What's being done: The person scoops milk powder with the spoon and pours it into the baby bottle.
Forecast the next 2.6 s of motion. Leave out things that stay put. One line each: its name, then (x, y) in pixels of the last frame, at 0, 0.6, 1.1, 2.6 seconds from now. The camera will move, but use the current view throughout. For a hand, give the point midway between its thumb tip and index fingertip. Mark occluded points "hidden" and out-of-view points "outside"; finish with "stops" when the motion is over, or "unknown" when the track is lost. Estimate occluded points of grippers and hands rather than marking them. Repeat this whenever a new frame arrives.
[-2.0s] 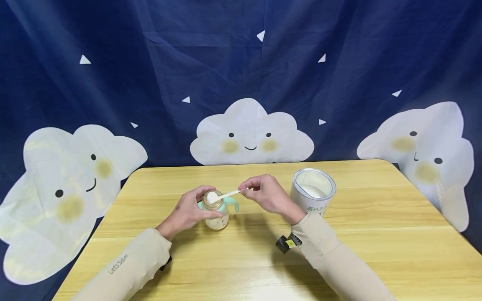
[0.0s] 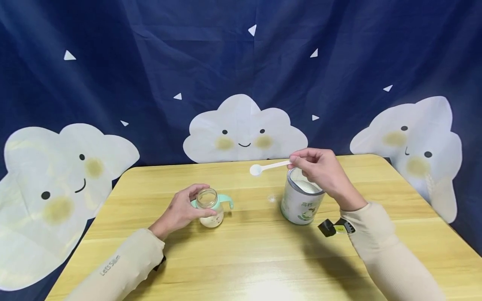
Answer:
white plastic measuring spoon: (270, 166) (296, 166) (312, 167) (318, 183)
right hand: (290, 160) (315, 161) (330, 163) (324, 173)

